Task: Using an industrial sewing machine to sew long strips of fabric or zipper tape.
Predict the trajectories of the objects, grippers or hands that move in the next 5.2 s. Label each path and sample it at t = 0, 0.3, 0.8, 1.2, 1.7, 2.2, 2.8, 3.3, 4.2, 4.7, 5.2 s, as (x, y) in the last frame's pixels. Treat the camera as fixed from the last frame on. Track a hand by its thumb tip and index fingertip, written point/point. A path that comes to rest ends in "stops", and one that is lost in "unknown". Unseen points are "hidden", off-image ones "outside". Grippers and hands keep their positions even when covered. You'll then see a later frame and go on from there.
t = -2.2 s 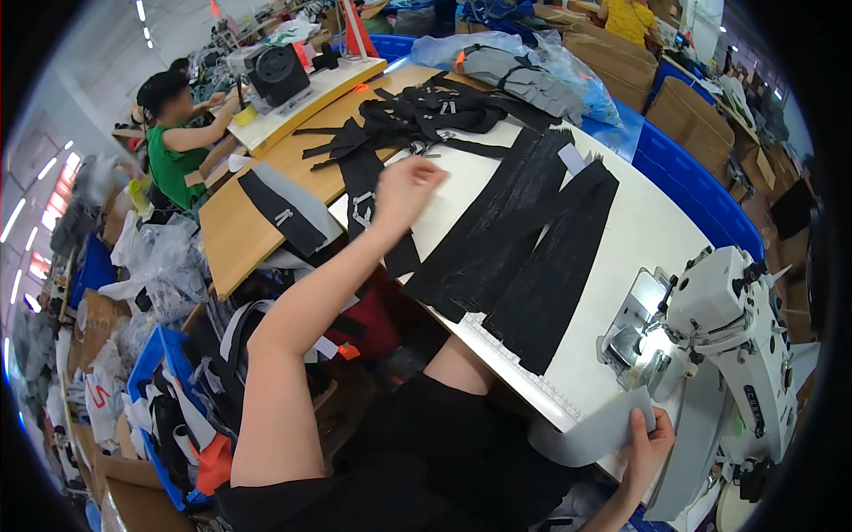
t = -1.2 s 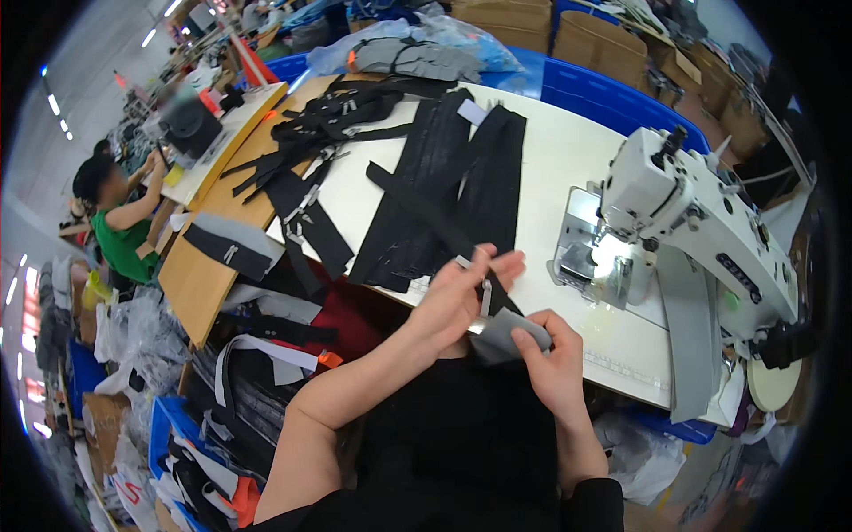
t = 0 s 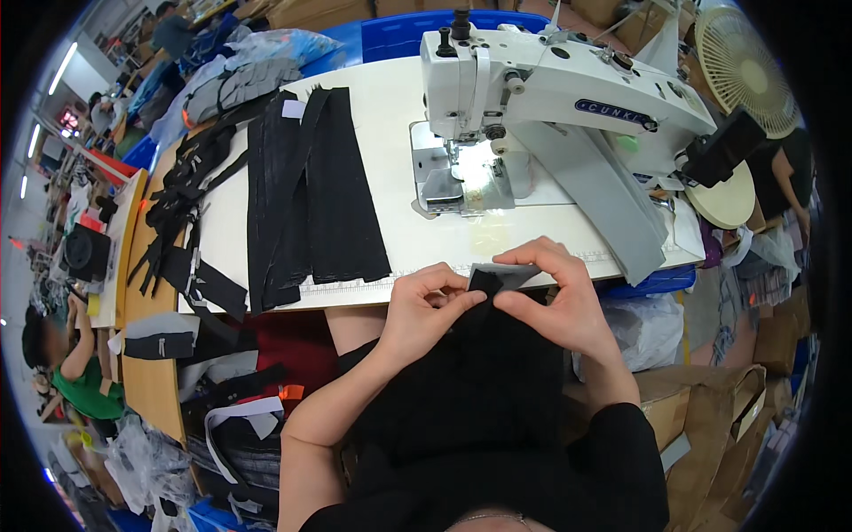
grey fabric strip: (513, 278) (512, 277) (513, 268) (500, 257) (501, 250) (501, 239) (497, 225) (497, 205) stops
black zipper with metal sliders: (479, 309) (480, 286) (482, 279) (477, 275) (477, 270) (482, 263) (482, 257) (481, 241) stops
black fabric strip with white label: (293, 180) (293, 180) (293, 180) (293, 180) (293, 180) (293, 180) (293, 180) (293, 180) (315, 169) (432, 253) (467, 276)
left hand: (476, 299)/(470, 296) (485, 271)/(485, 264) (479, 258)/(481, 249) (474, 249)/(476, 241) (475, 239)/(466, 224) (457, 232)/(458, 220) (457, 233)/(457, 222) (369, 254)/(358, 242) (314, 182)/(309, 185) (388, 169)/(391, 168) (456, 238)/(450, 232)
right hand: (502, 287)/(504, 269) (504, 265)/(507, 253) (505, 247)/(511, 233) (494, 235)/(497, 223) (488, 209)/(494, 213) (470, 178)/(481, 172) (463, 172)/(478, 170) (490, 195)/(508, 169) (388, 264)/(398, 225) (475, 367)/(469, 358) (472, 255)/(487, 230)

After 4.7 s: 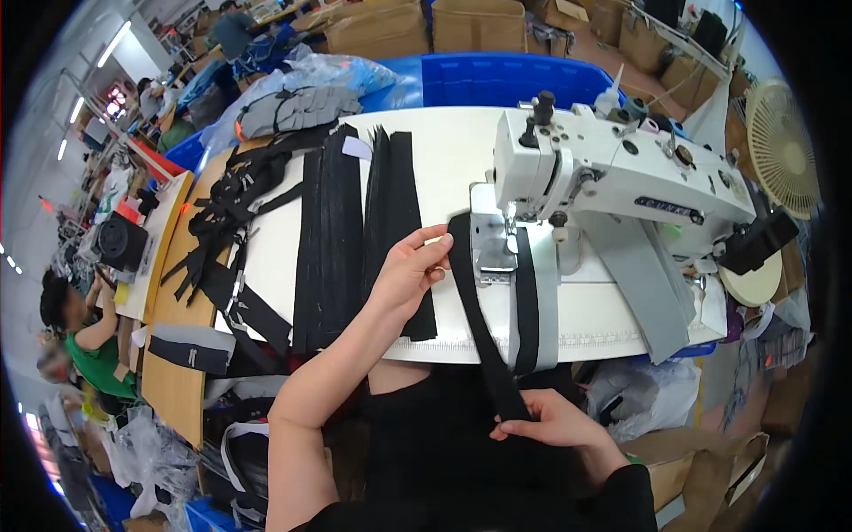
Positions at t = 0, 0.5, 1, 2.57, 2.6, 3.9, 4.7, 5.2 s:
black fabric strip with white label: (477, 319) (507, 347) (507, 368) (500, 352) (500, 354) (510, 331) (506, 329) (503, 333)
left hand: (445, 234)/(446, 230) (503, 314)/(498, 305) (504, 314)/(506, 304) (489, 277)/(500, 258) (490, 277)/(500, 257) (487, 250)/(492, 243) (494, 241)/(494, 240) (493, 244)/(485, 241)
right hand: (502, 428)/(496, 418) (516, 331)/(532, 308) (512, 325)/(522, 312) (507, 280)/(521, 276) (506, 280)/(519, 275) (520, 287)/(517, 267) stops

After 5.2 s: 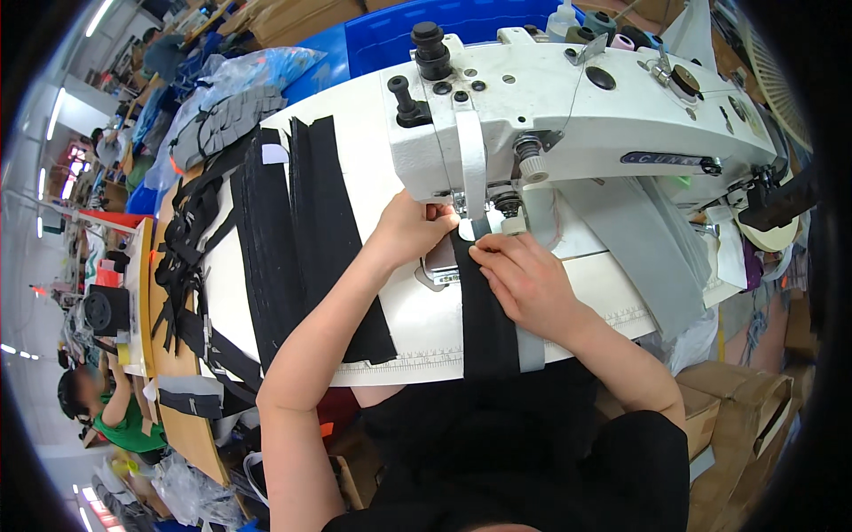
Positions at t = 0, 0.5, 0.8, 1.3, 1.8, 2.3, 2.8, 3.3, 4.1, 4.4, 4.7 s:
grey fabric strip: (530, 348) (530, 348) (530, 348) (530, 348) (530, 348) (530, 348) (530, 348) (520, 312) (521, 310) (524, 325) (528, 357)
black zipper with metal sliders: (510, 346) (510, 346) (510, 346) (510, 346) (510, 346) (510, 346) (510, 346) (494, 348) (499, 355) (504, 384) (504, 423)
black fabric strip with white label: (483, 326) (479, 326) (476, 326) (477, 325) (475, 327) (475, 326) (480, 308) (441, 332) (477, 318) (484, 348) (486, 371)
left hand: (453, 222)/(444, 220) (447, 215)/(441, 221) (446, 219)/(436, 217) (458, 265)/(454, 230) (456, 262)/(449, 228) (453, 259)/(449, 226) (468, 327)/(449, 308) (432, 321)/(440, 331) (491, 389)/(490, 388) (496, 408)/(501, 403) (508, 448)/(508, 438)
right hand: (490, 276)/(478, 253) (493, 279)/(476, 248) (492, 279)/(473, 247) (489, 279)/(475, 247) (489, 278)/(475, 249) (489, 275)/(476, 248) (510, 351)/(514, 337) (490, 395)/(503, 390) (490, 400)/(489, 399) (491, 447)/(502, 446) (499, 482)/(522, 473)

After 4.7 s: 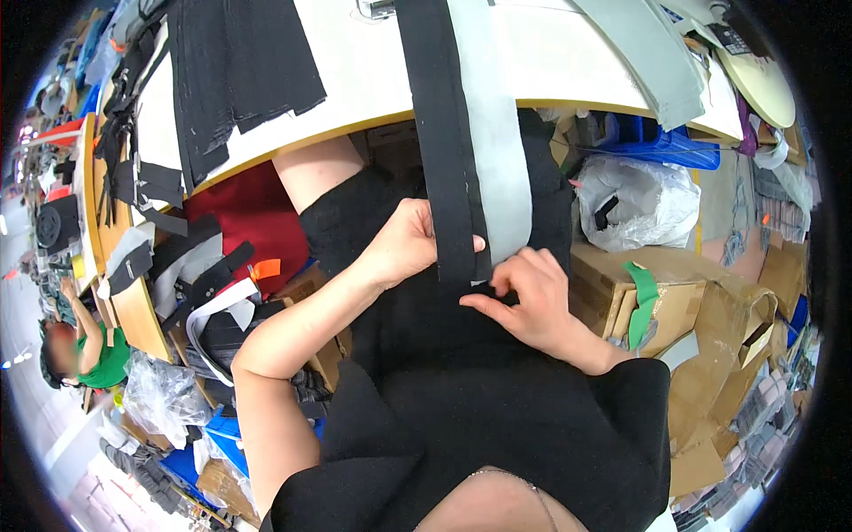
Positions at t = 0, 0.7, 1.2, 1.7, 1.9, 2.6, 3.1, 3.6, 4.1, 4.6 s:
grey fabric strip: (497, 133) (496, 127) (487, 111) (486, 106) (482, 103) (479, 94) (481, 93) (478, 71) (475, 32) (473, 14)
black zipper with metal sliders: (470, 153) (456, 133) (458, 116) (447, 107) (444, 106) (446, 100) (447, 102) (447, 80) (444, 44) (444, 22)
black fabric strip with white label: (443, 140) (416, 125) (428, 121) (384, 109) (380, 102) (417, 77) (420, 68) (416, 58) (417, 46) (421, 35)
left hand: (480, 245)/(478, 234) (404, 200)/(442, 151) (479, 255)/(484, 240) (445, 162)/(454, 170) (419, 164)/(419, 158) (388, 20)/outside (397, 21)/(406, 5) (393, 12)/outside (395, 15)/outside (404, 20)/(412, 6)
right hand: (471, 303)/(499, 289) (492, 284)/(486, 276) (484, 283)/(478, 275) (481, 287)/(475, 279) (480, 285)/(473, 276) (477, 283)/(466, 275) (474, 278)/(464, 272) (466, 245)/(461, 237) (459, 189)/(453, 174) (449, 127)/(447, 111)

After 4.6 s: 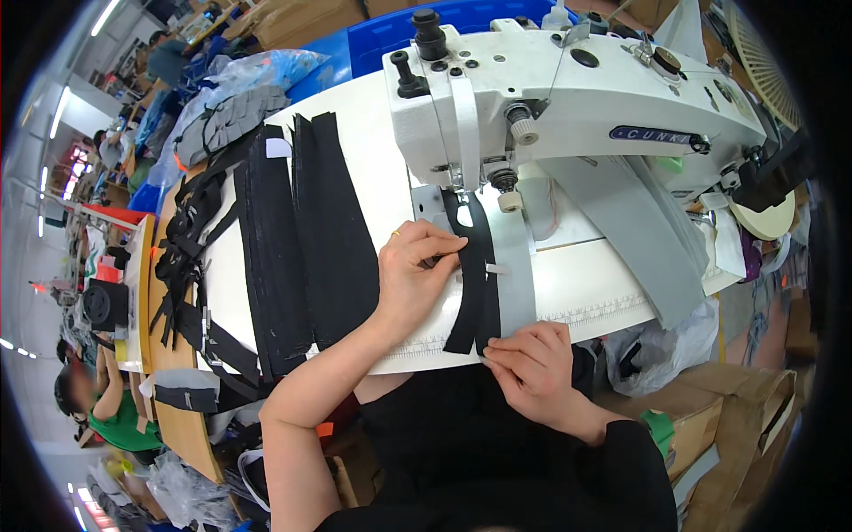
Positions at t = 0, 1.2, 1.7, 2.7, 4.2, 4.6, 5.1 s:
black fabric strip with white label: (471, 273) (468, 265) (465, 263) (452, 251) (443, 249) (446, 250) (472, 262)
left hand: (456, 256)/(463, 243) (443, 252)/(461, 230) (440, 255)/(462, 233) (467, 260)/(462, 238) (442, 249)/(442, 233) (443, 252)/(445, 232) (445, 252)/(452, 238)
right hand: (491, 364)/(491, 355) (497, 338)/(496, 330) (495, 313)/(493, 305) (508, 303)/(516, 295) (518, 319)/(508, 299) (508, 324)/(503, 308) (507, 324)/(496, 308)

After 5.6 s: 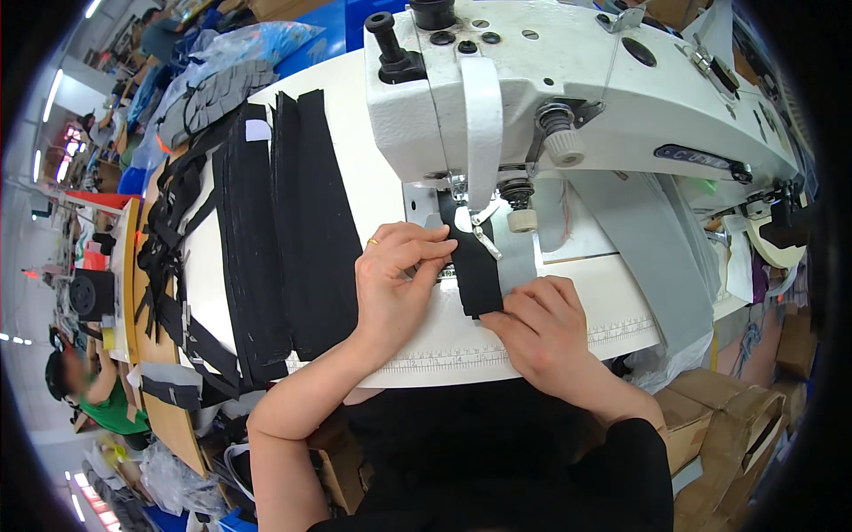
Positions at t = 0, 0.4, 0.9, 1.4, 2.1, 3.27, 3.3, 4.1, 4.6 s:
grey fabric strip: (516, 253) (517, 255) (516, 256) (513, 247) (509, 240) hidden hidden (379, 152) (381, 145)
black zipper with metal sliders: (489, 242) (489, 243) (487, 244) (485, 244) (483, 237) hidden hidden (363, 187) (371, 180)
black fabric strip with white label: (473, 266) (470, 267) (468, 268) (466, 257) (467, 242) hidden hidden (343, 177) (357, 189)
left hand: (440, 256)/(451, 244) (442, 261)/(453, 241) (437, 274)/(461, 249) (443, 275)/(462, 241) (456, 273)/(465, 248) (417, 194)/(434, 179) (420, 189)/(439, 175) (369, 284)/(400, 258) (348, 161)/(363, 140)
right hand: (504, 332)/(492, 314) (500, 332)/(493, 316) (500, 333)/(490, 313) (492, 321)/(492, 298) (493, 314)/(498, 299) (490, 313)/(504, 298) (490, 312)/(504, 297) (475, 326)/(472, 295) (431, 335)/(421, 289)

